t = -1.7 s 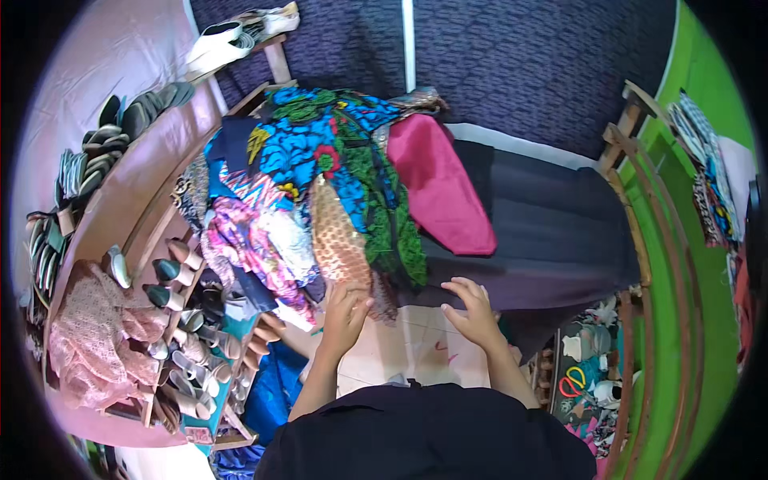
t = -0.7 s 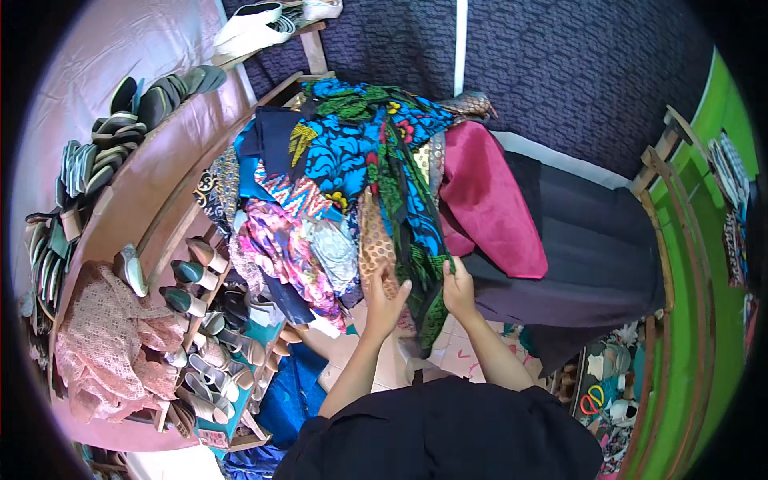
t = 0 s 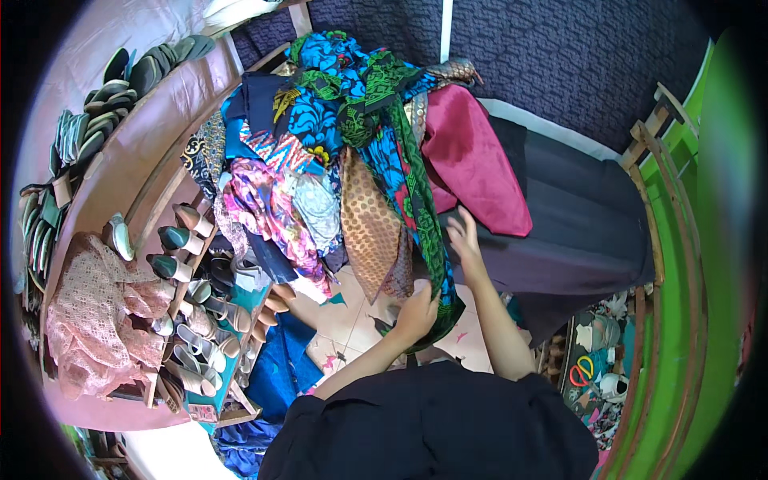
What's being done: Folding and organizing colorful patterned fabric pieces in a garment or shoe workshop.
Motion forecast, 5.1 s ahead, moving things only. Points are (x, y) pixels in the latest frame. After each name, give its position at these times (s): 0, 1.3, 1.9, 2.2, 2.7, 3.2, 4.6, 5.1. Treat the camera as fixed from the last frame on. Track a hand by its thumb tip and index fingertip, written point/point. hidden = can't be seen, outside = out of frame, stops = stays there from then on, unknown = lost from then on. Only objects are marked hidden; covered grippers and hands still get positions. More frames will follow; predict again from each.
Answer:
blue floral fabric with green and black border: (402, 174) (559, 323) (584, 369) (586, 367) (579, 367) (587, 383) (579, 359) (620, 369)
left hand: (436, 293)/(431, 285) (538, 352)/(545, 334) (561, 335)/(559, 331) (516, 306)/(511, 307) (436, 290)/(435, 284) (566, 343)/(572, 333) (450, 254)/(444, 258) (585, 362)/(590, 348)
right hand: (453, 230)/(460, 211) (559, 347)/(562, 336) (580, 359)/(581, 351) (604, 348)/(606, 338) (635, 332)/(636, 329) (560, 345)/(563, 330) (634, 327)/(622, 339) (618, 318)/(612, 333)

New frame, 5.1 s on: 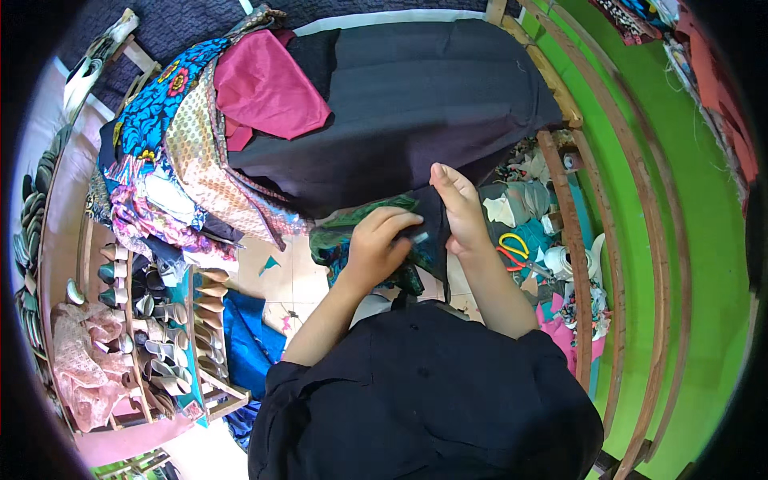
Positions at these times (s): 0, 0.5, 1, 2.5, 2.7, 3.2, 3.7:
blue floral fabric with green and black border: (390, 234) (394, 261) (437, 220) (424, 186) (444, 205) (359, 247) (366, 215)
left hand: (420, 238)/(415, 218) (391, 209)/(398, 210) (361, 228)/(363, 212) (300, 220)/(297, 211) (279, 258)/(277, 251) (339, 200)/(333, 169) (256, 249)/(250, 237)
right hand: (438, 164)/(441, 187) (393, 221)/(392, 215) (579, 120)/(577, 122) (541, 70)/(525, 61) (627, 80)/(619, 73) (343, 216)/(346, 189) (456, 127)/(462, 119)

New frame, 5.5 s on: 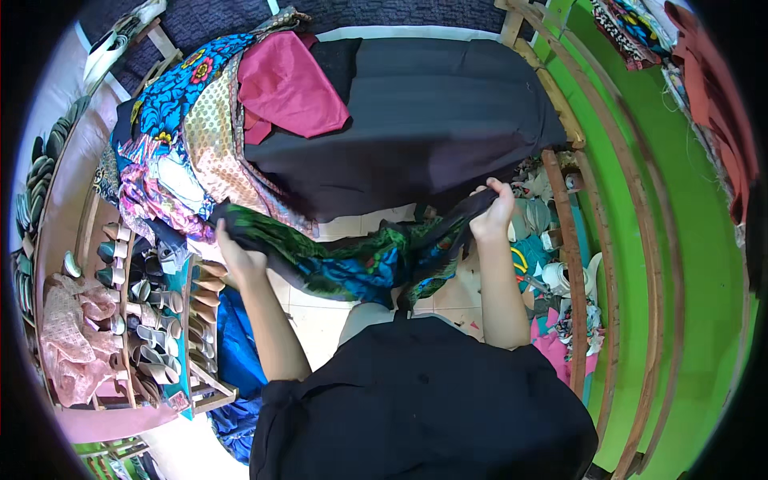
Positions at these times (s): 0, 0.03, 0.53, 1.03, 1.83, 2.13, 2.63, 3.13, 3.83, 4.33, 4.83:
blue floral fabric with green and black border: (360, 262) (360, 263) (388, 256) (392, 256) (348, 257) (371, 261) (312, 254) (359, 245) (291, 214) (322, 246) (398, 254)
left hand: (230, 216)/(241, 206) (240, 215)/(251, 206) (375, 225)/(385, 221) (379, 241)/(387, 238) (279, 205)/(296, 194) (345, 256)/(339, 227) (166, 241)/(171, 238) (355, 242)/(347, 208) (122, 155)/(124, 149) (195, 201)/(189, 201) (386, 212)/(381, 205)
right hand: (486, 180)/(484, 179) (484, 182)/(480, 180) (414, 215)/(407, 207) (413, 279)/(392, 254) (408, 273)/(410, 265) (385, 275)/(383, 266) (418, 281)/(417, 271) (380, 241)/(386, 228) (447, 240)/(450, 225) (451, 240)/(452, 222) (420, 225)/(413, 198)

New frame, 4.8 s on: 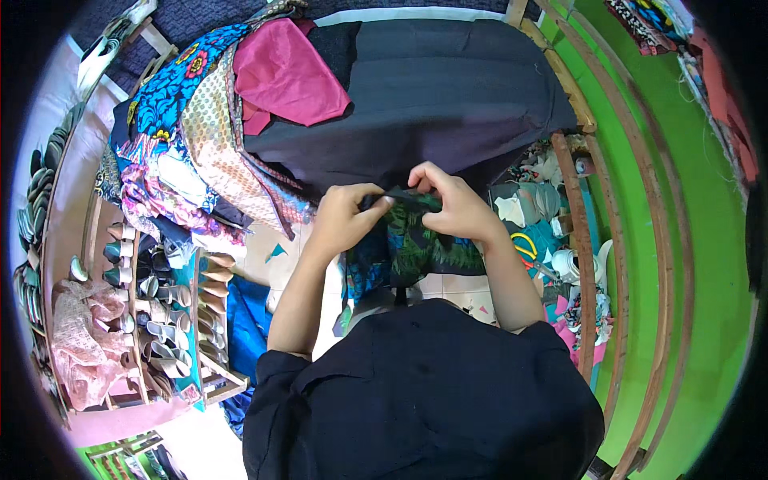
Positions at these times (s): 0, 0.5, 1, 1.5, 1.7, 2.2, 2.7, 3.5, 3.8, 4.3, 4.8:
blue floral fabric with green and black border: (402, 246) (384, 218) (415, 233) (397, 265) (398, 270) (389, 269) (303, 260) (384, 283) (402, 287) (439, 269) (437, 254)
left hand: (389, 203)/(384, 195) (333, 157)/(330, 162) (333, 213)/(331, 206) (381, 235)/(382, 246) (384, 239)/(379, 247) (362, 232)/(368, 248) (125, 222)/(150, 203) (384, 268)/(368, 215) (386, 264)/(389, 245) (426, 245)/(411, 225) (370, 207)/(376, 206)
right hand: (425, 215)/(417, 188) (478, 203)/(473, 184) (521, 189)/(514, 189) (393, 234)/(392, 228) (397, 242)/(392, 224) (400, 259)/(381, 240) (399, 279)/(393, 268) (407, 252)/(395, 249) (456, 286)/(449, 289) (489, 267)/(480, 268) (537, 266)/(521, 264)

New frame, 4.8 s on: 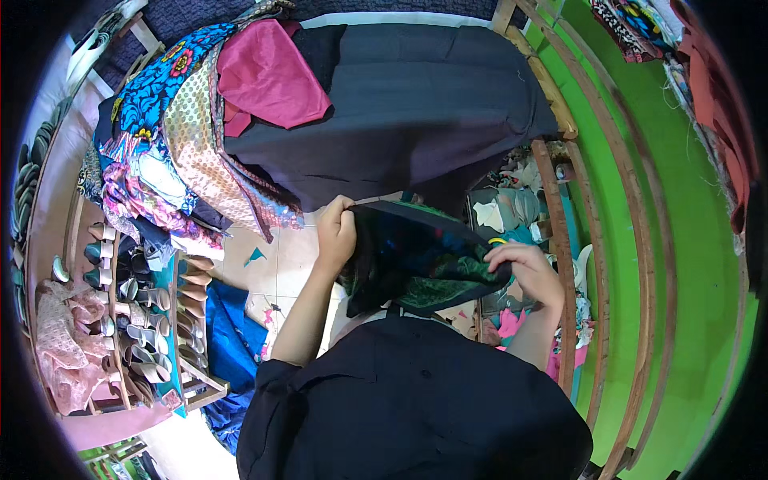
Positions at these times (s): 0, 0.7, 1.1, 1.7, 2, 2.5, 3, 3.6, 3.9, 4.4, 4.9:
blue floral fabric with green and black border: (414, 258) (385, 223) (349, 208) (332, 219) (344, 230) (368, 188) (346, 146) (352, 166) (339, 203) (346, 239) (358, 222)
left hand: (347, 211)/(353, 210) (267, 204)/(252, 173) (156, 238)/(148, 221) (167, 209)/(152, 205) (200, 199)/(196, 189) (200, 144)/(202, 133) (159, 148)/(157, 143) (325, 191)/(317, 187) (321, 223)/(307, 216) (342, 248)/(308, 230) (381, 279)/(369, 229)
right hand: (516, 269)/(499, 267) (517, 172)/(512, 154) (563, 153)/(566, 139) (536, 173)/(551, 153) (512, 165)/(514, 155) (545, 110)/(531, 98) (551, 96)/(553, 88) (413, 179)/(387, 155) (398, 199)/(382, 174) (394, 242)/(380, 234) (383, 266)/(390, 224)

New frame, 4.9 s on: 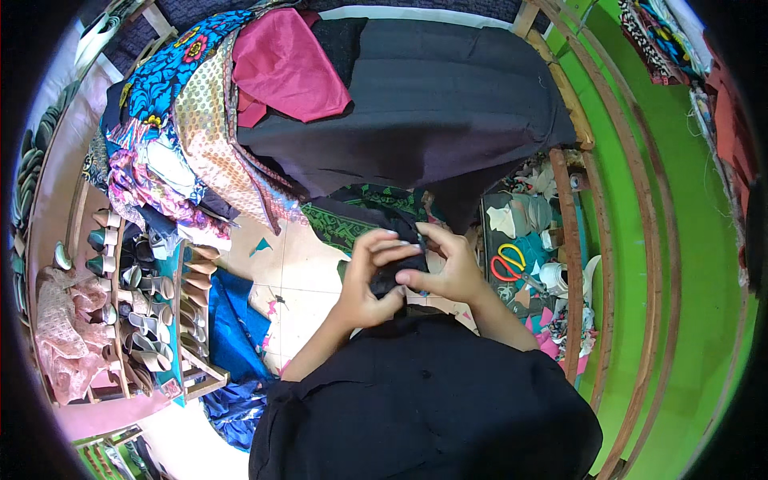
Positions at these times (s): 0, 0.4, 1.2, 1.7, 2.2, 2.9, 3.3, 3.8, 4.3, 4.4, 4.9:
blue floral fabric with green and black border: (378, 226) (394, 218) (371, 229) (375, 233) (362, 227) (355, 248) (363, 261) (378, 271) (316, 242) (313, 235) (334, 270)
left hand: (398, 285)/(390, 234) (413, 255)/(400, 232) (323, 213)/(333, 214) (341, 221)/(354, 222) (347, 233)/(360, 241) (358, 299)/(351, 293) (334, 322)/(330, 313) (329, 315)/(329, 309) (194, 244)/(201, 242) (201, 259)/(207, 254) (261, 323)/(266, 308)
right hand: (401, 272)/(410, 229) (449, 219)/(421, 215) (415, 250)/(401, 233) (410, 239)/(418, 240) (403, 251)/(408, 248) (402, 263)/(401, 256) (434, 235)/(423, 200) (413, 249)/(411, 234) (439, 234)/(432, 236) (430, 227)/(421, 226) (374, 257)/(376, 257)

